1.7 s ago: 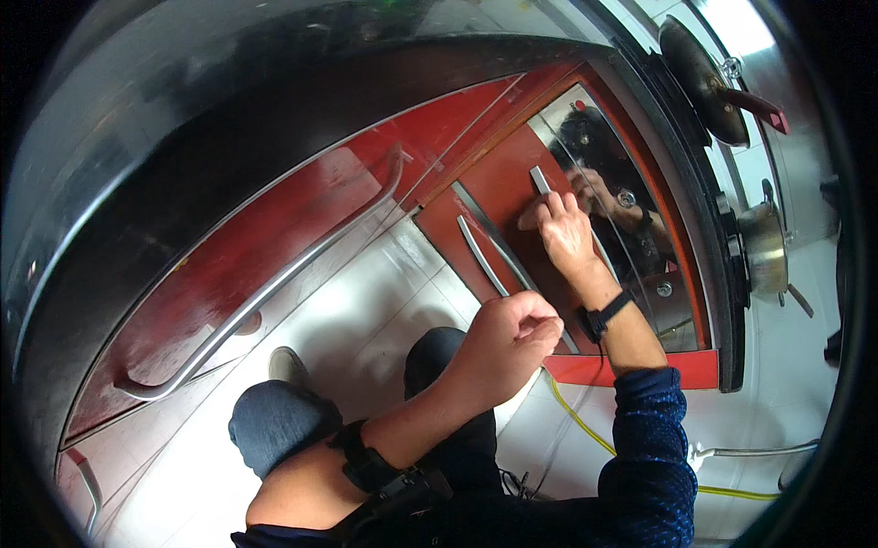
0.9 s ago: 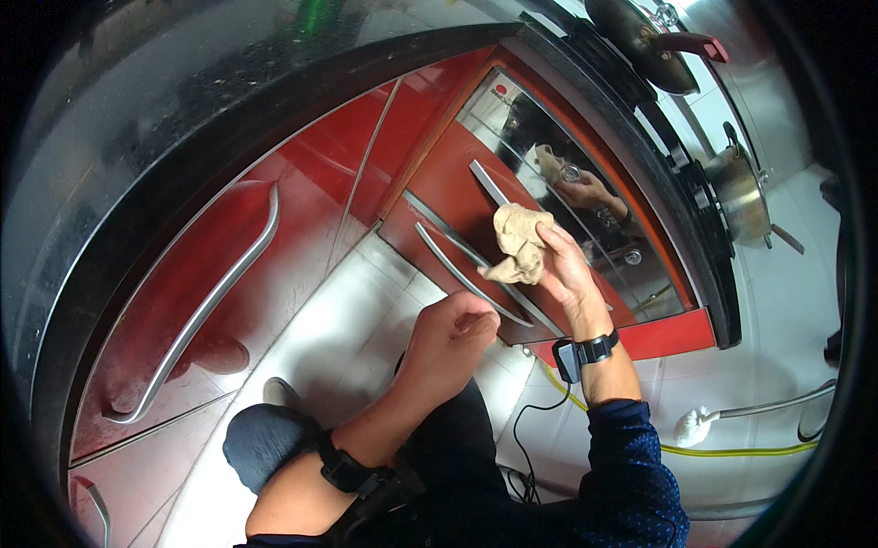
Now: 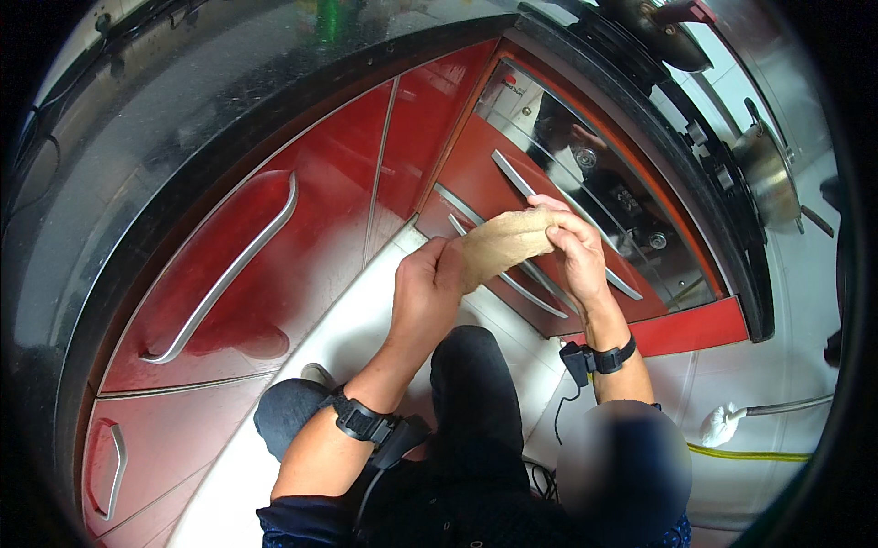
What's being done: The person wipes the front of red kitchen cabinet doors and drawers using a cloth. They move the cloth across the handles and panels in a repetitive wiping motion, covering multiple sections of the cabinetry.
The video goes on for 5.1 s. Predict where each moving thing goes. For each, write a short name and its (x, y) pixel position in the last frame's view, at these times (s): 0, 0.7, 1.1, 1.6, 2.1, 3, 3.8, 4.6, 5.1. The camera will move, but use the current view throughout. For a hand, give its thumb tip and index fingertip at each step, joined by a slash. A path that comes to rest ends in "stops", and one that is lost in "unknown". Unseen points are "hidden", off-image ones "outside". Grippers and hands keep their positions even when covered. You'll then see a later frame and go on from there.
beige cleaning cloth: (503, 242) (485, 234) (595, 159) (520, 130) (548, 142) (506, 109) (515, 122) (486, 93) (559, 183)
left hand: (455, 245)/(458, 264) (521, 329)/(517, 310) (521, 327)/(515, 315) (515, 322)/(511, 308) (515, 326)/(505, 316) (522, 336)/(508, 330) (521, 348)/(507, 341) (516, 351)/(506, 343) (511, 340)/(496, 332)
right hand: (553, 231)/(534, 214) (514, 214)/(480, 212) (593, 200)/(596, 172) (537, 171)/(524, 141) (560, 180)/(555, 162) (523, 138)/(519, 114) (527, 149)/(525, 130) (499, 120)/(497, 106) (557, 210)/(561, 189)

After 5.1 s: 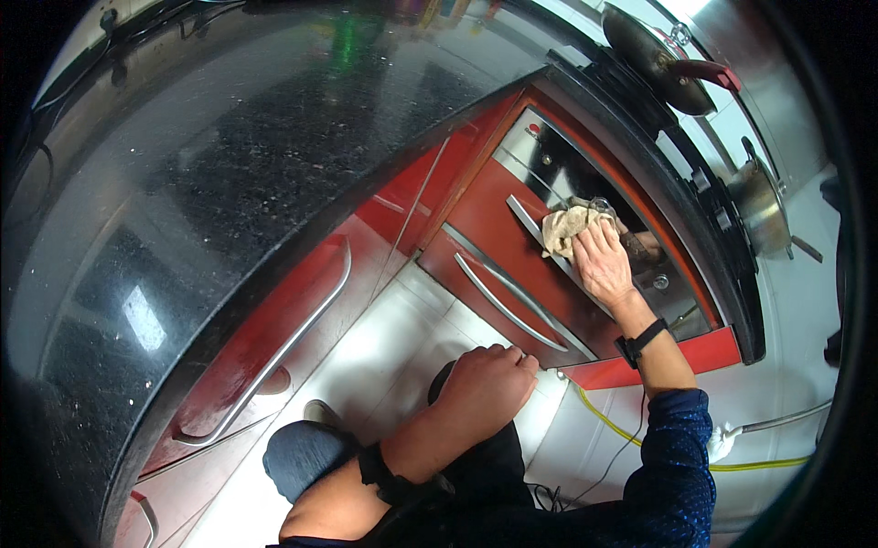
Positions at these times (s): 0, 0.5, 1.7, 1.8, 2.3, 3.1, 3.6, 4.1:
beige cleaning cloth: (569, 227) (509, 177) (586, 188) (578, 195) (584, 223) (567, 196) (561, 167) (544, 164)
left hand: (532, 384)/(518, 377) (526, 393)/(517, 384) (525, 383)/(515, 375) (525, 385)/(515, 377) (518, 384)/(507, 376) (517, 387)/(507, 379) stops
right hand: (567, 254)/(571, 233) (521, 211)/(518, 189) (581, 211)/(585, 200) (568, 215)/(572, 207) (581, 238)/(585, 230) (561, 206)/(566, 197) (554, 194)/(560, 188) (541, 191)/(547, 180)

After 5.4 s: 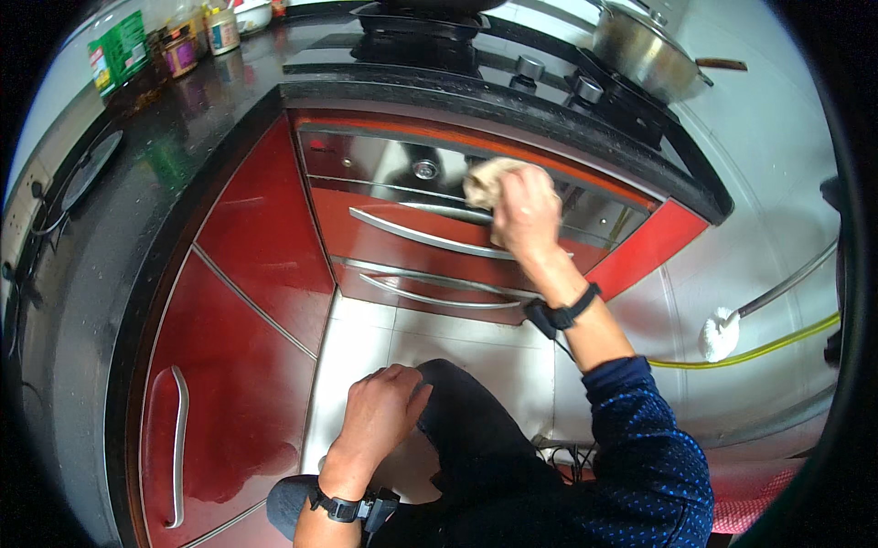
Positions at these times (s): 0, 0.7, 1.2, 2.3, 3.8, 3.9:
beige cleaning cloth: (490, 181) (490, 219) (517, 224) (440, 218) (567, 256) (554, 258)
left hand: (425, 389)/(417, 383) (424, 389)/(415, 382) (421, 388)/(414, 379) (430, 389)/(422, 382) (403, 387)/(394, 379) (405, 387)/(396, 378)
right hand: (499, 205)/(497, 191) (500, 235)/(500, 226) (537, 231)/(539, 221) (453, 234)/(451, 226) (567, 261)/(576, 260) (544, 265)/(553, 266)

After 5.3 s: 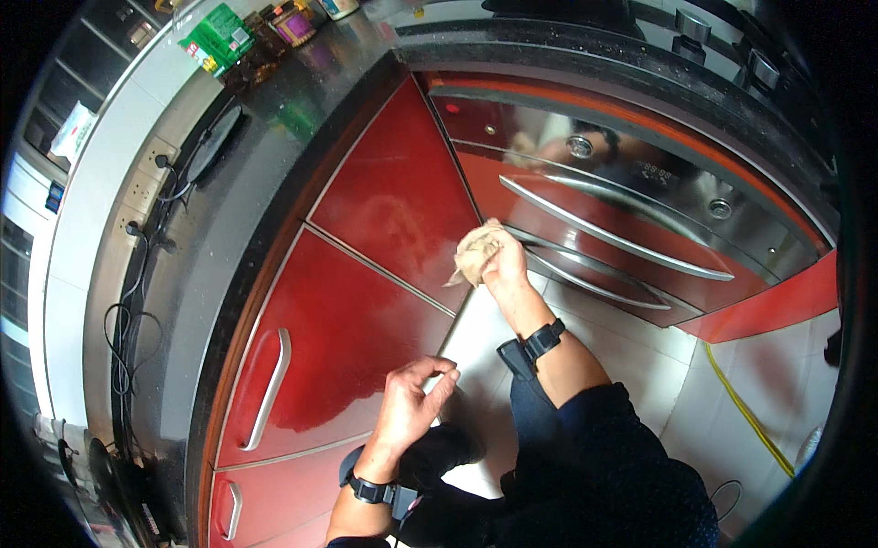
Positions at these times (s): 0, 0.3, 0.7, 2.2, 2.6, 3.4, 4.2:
beige cleaning cloth: (475, 255) (452, 205) (451, 181) (322, 219) (376, 142) (238, 417) (259, 419)
left hand: (453, 376)/(450, 371) (435, 374)/(433, 369) (416, 375)/(414, 377) (476, 407)/(468, 397) (480, 412)/(471, 403) (492, 419)/(493, 399) (493, 413)/(492, 406)
right hand: (493, 226)/(486, 221) (421, 197)/(438, 176) (410, 176)/(429, 141) (313, 265)/(308, 242) (350, 174)/(354, 161) (241, 473)/(228, 467) (284, 451)/(276, 451)

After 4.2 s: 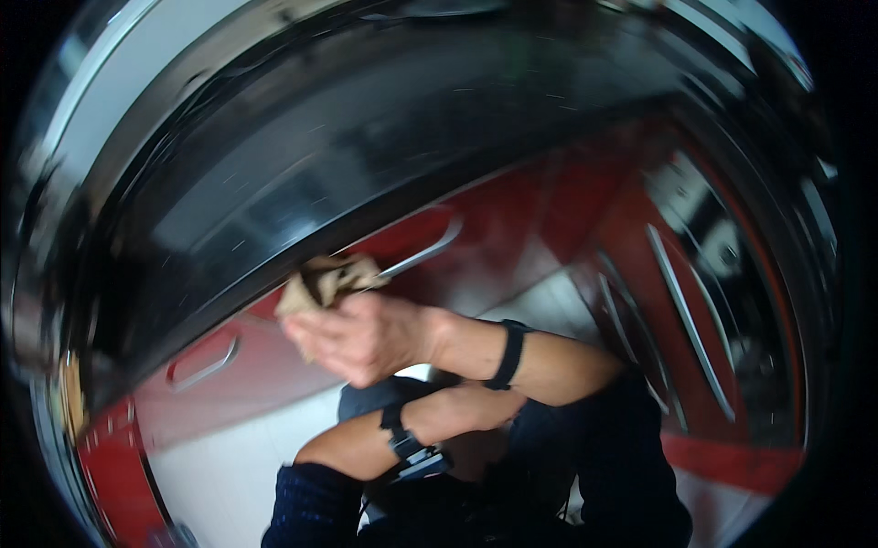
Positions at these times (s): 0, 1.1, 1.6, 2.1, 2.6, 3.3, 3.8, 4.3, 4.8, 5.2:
beige cleaning cloth: (327, 285) (556, 210) (581, 238) (587, 247) (625, 181) (625, 180) (613, 165) (582, 206) (621, 164) (633, 149)
left hand: (523, 406)/(523, 400) (503, 415)/(499, 398) (503, 418)/(498, 402) (498, 418)/(495, 401) (505, 425)/(502, 406) (505, 430)/(503, 410) (508, 426)/(507, 406) stops
right hand: (332, 335)/(323, 330) (572, 198)/(578, 206) (582, 218)/(588, 222) (590, 234)/(586, 231) (606, 186)/(623, 176) (603, 191)/(622, 177) (590, 194)/(591, 187) (575, 212)/(584, 207) (609, 172)/(610, 172) (626, 152)/(628, 150)

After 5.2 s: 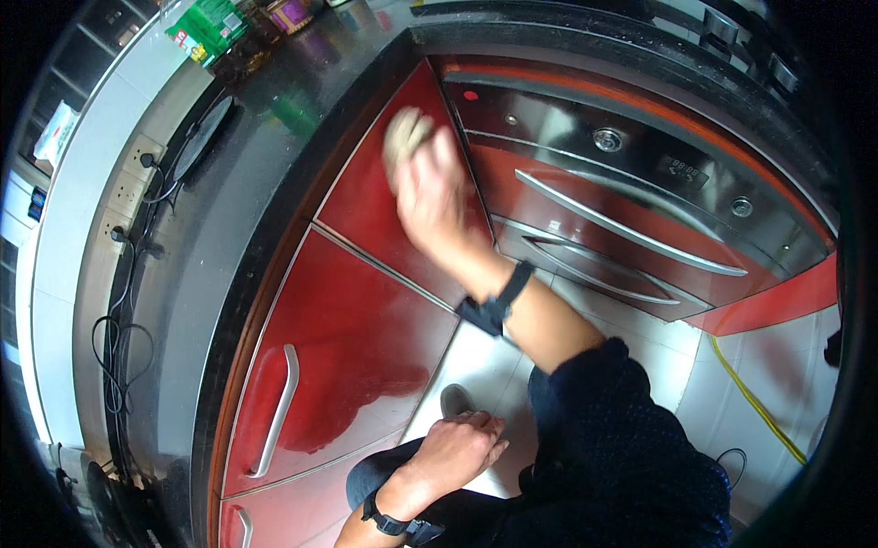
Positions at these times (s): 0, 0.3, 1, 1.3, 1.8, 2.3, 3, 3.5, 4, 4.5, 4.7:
beige cleaning cloth: (407, 137) (371, 210) (371, 189) (363, 219) (383, 232) (458, 278) (430, 274) (462, 253) (463, 264) (480, 266) (493, 259)
left hand: (506, 444)/(499, 424) (506, 441)/(499, 421) (507, 444)/(497, 429) (508, 442)/(499, 423) (502, 449)/(493, 431) (500, 449)/(492, 431) (496, 450)/(488, 433) (492, 451)/(484, 438) (487, 458)/(484, 444) (484, 453)/(482, 439) (481, 451)/(479, 438)
right hand: (400, 149)/(405, 142) (373, 214)/(375, 191) (370, 224)/(378, 215) (367, 239)/(371, 238) (385, 256)/(396, 252) (458, 266)/(460, 259) (430, 295)/(437, 273) (457, 269)/(460, 254) (458, 272)/(460, 260) (475, 268)/(473, 262) (491, 250)/(487, 252)

